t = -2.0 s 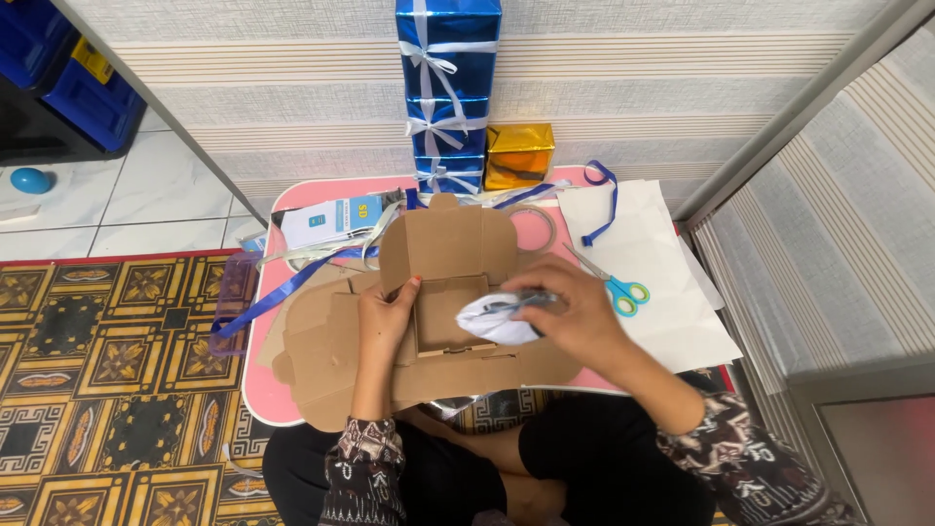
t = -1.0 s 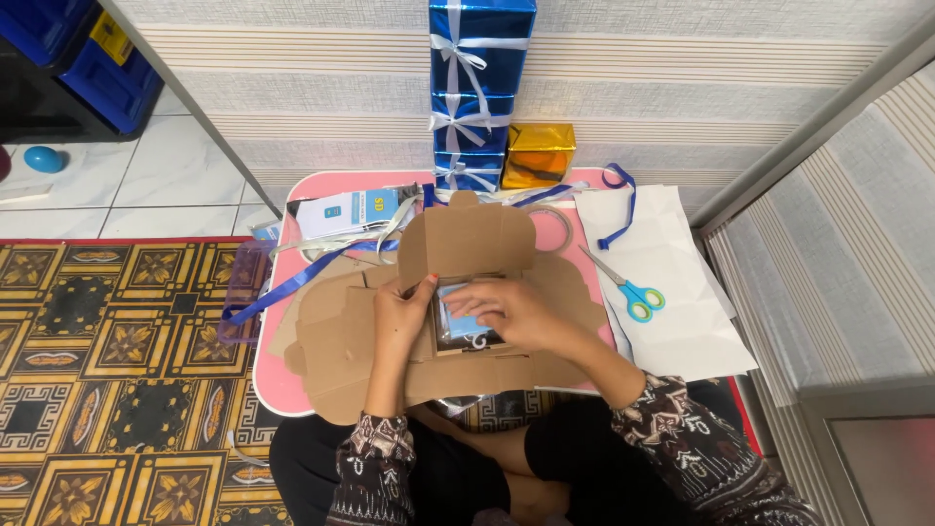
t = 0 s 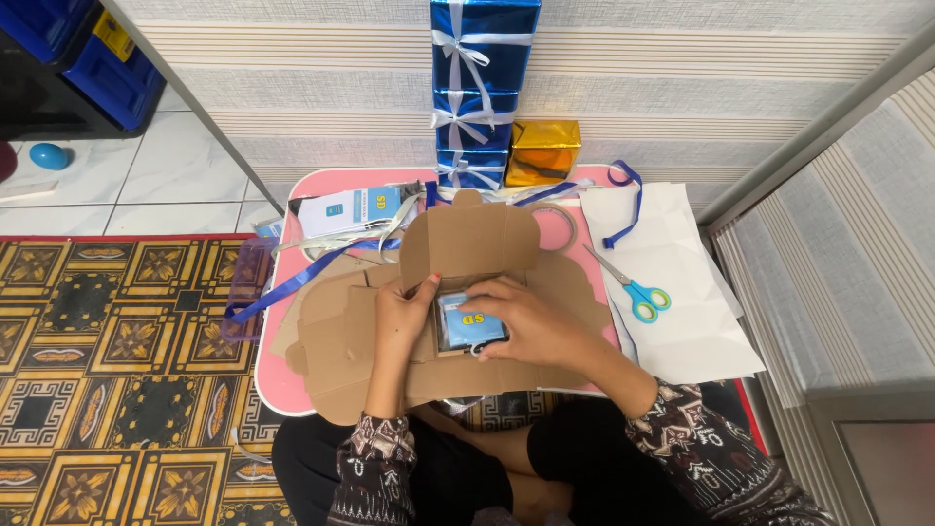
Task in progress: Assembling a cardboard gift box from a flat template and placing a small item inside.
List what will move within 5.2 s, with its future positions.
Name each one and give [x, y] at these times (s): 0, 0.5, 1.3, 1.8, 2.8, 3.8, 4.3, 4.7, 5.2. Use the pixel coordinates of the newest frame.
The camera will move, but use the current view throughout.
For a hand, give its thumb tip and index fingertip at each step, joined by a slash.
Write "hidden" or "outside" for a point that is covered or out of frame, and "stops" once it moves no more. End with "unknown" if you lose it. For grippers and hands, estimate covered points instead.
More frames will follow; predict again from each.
left hand: [431, 277]/[430, 282] [434, 277]/[432, 283] [432, 278]/[429, 286] [433, 279]/[431, 286] [438, 281]/[439, 293] [434, 290]/[439, 304] [404, 292]/[428, 307] [420, 291]/[434, 297] [424, 295]/[435, 291]
right hand: [484, 363]/[461, 311] [468, 345]/[464, 329] [475, 364]/[469, 336] [488, 325]/[490, 287] [490, 322]/[545, 267] [489, 324]/[542, 270] [489, 323]/[540, 271] [488, 323]/[525, 282] [486, 322]/[512, 289]

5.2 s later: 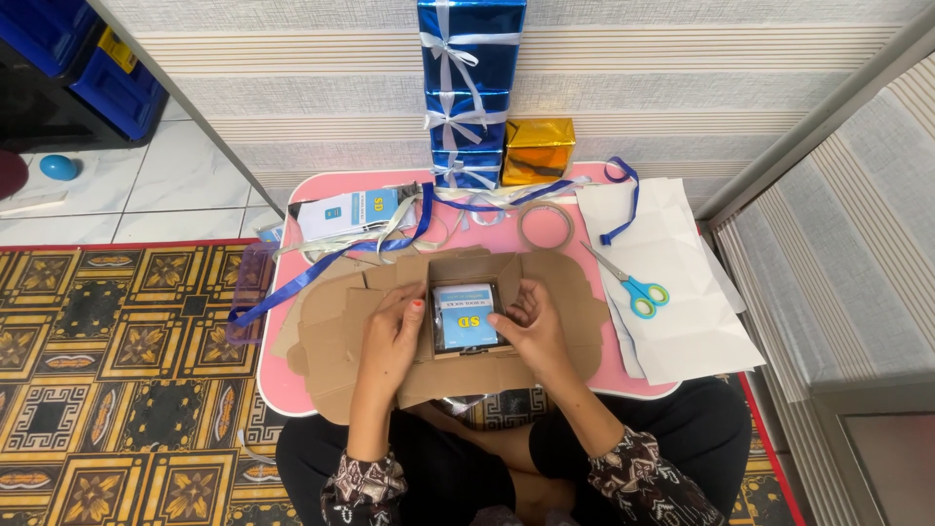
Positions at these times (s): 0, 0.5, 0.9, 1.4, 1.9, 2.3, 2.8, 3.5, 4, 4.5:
blue and white SD packet: [466, 317] [468, 319] [468, 319] [466, 318] [465, 319] [465, 320] [465, 320] [462, 320] [463, 343] [463, 343]
left hand: [418, 295]/[430, 291] [433, 288]/[430, 289] [428, 288]/[429, 287] [433, 304]/[421, 279] [439, 317]/[420, 276] [442, 319]/[424, 273] [439, 329]/[425, 278] [451, 341]/[434, 267] [451, 340]/[444, 287] [456, 352]/[442, 285]
right hand: [483, 320]/[509, 287] [482, 324]/[510, 288] [482, 326]/[508, 288] [482, 327]/[506, 293] [485, 326]/[510, 297] [483, 326]/[507, 298] [483, 326]/[509, 283] [485, 325]/[493, 268] [492, 324]/[487, 271] [495, 324]/[483, 279]

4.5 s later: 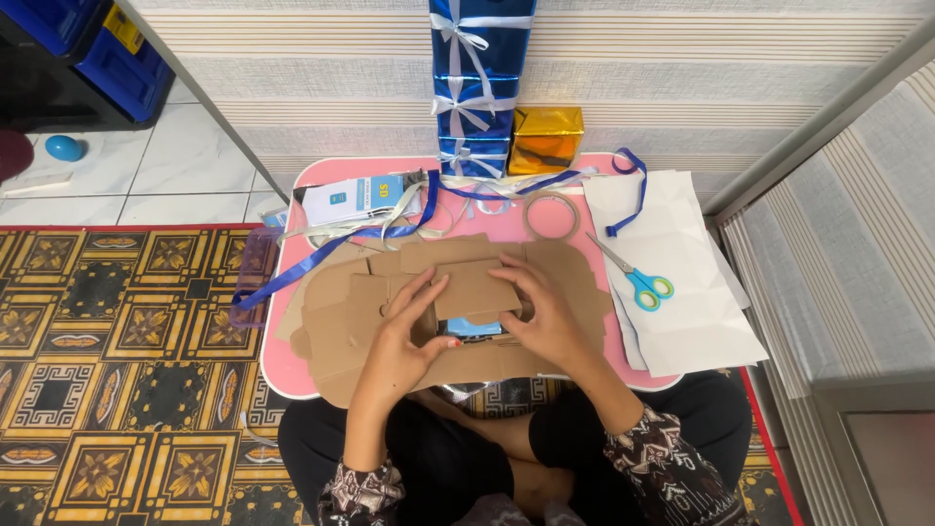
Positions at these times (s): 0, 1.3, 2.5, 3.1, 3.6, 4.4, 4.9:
left hand: [462, 342]/[449, 273] [457, 328]/[432, 263] [454, 326]/[432, 261] [462, 350]/[456, 297] [457, 354]/[456, 303] [453, 351]/[455, 302] [472, 355]/[454, 293]
right hand: [502, 314]/[490, 269] [501, 321]/[495, 258] [506, 329]/[493, 279] [507, 332]/[492, 282] [508, 336]/[490, 288] [496, 350]/[492, 286] [485, 351]/[490, 282]

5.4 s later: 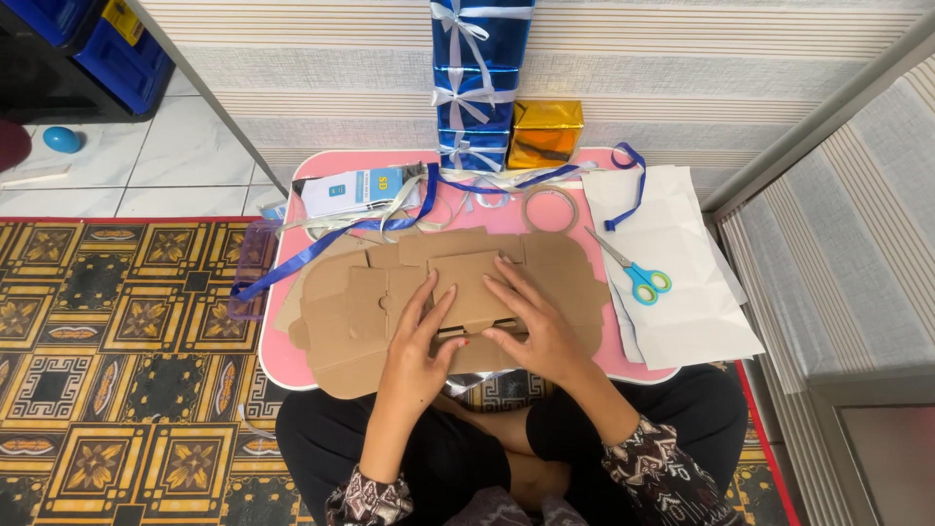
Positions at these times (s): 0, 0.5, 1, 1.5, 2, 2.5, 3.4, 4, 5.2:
left hand: [468, 342]/[456, 285] [467, 342]/[457, 288] [467, 338]/[456, 287] [466, 338]/[454, 289] [470, 338]/[452, 289] [464, 336]/[448, 284] [464, 337]/[450, 279] [449, 335]/[442, 328] [448, 348]/[470, 327]
right hand: [483, 332]/[481, 276] [484, 329]/[470, 291] [486, 329]/[465, 309] [494, 334]/[470, 318] [488, 328]/[470, 319] [481, 323]/[468, 305] [483, 320]/[467, 303] [481, 318]/[469, 302] [502, 323]/[473, 304]

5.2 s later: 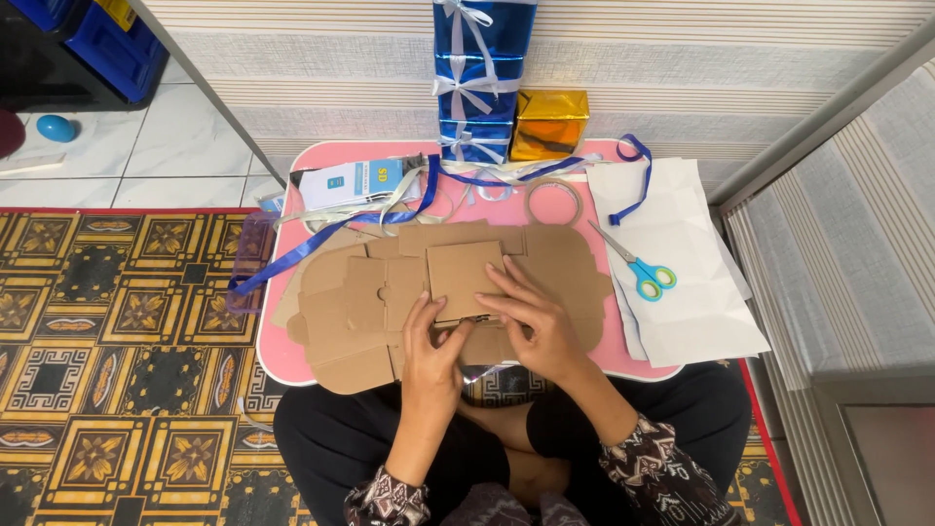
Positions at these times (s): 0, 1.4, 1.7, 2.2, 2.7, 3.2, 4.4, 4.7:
right hand: [505, 317]/[476, 298] [497, 317]/[479, 297] [491, 324]/[477, 297] [488, 312]/[479, 296] [489, 312]/[480, 296] [492, 311]/[479, 297] [486, 319]/[484, 321] [484, 320]/[477, 316]

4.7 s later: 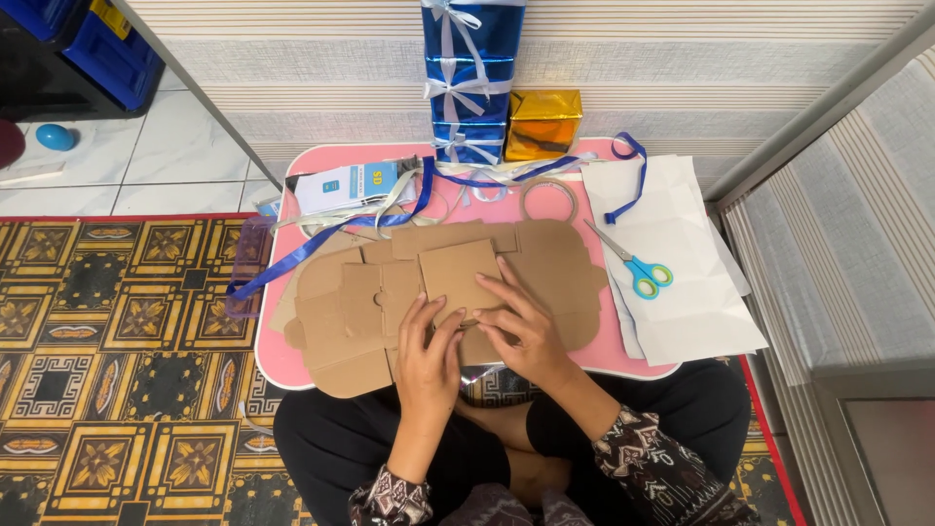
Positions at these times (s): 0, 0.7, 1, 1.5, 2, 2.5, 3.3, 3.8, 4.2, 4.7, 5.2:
left hand: [458, 331]/[464, 309] [453, 321]/[459, 303] [449, 323]/[463, 313] [445, 319]/[463, 318] [458, 319]/[470, 308] [459, 316]/[452, 288] [450, 320]/[455, 320] [447, 327]/[461, 312] [443, 314]/[450, 310] [447, 305]/[405, 265] [455, 293]/[410, 253]
right hand: [479, 322]/[472, 318] [469, 314]/[476, 317] [476, 316]/[471, 316] [479, 312]/[469, 320] [487, 295]/[490, 260] [483, 302]/[475, 284] [474, 298]/[474, 286] stops

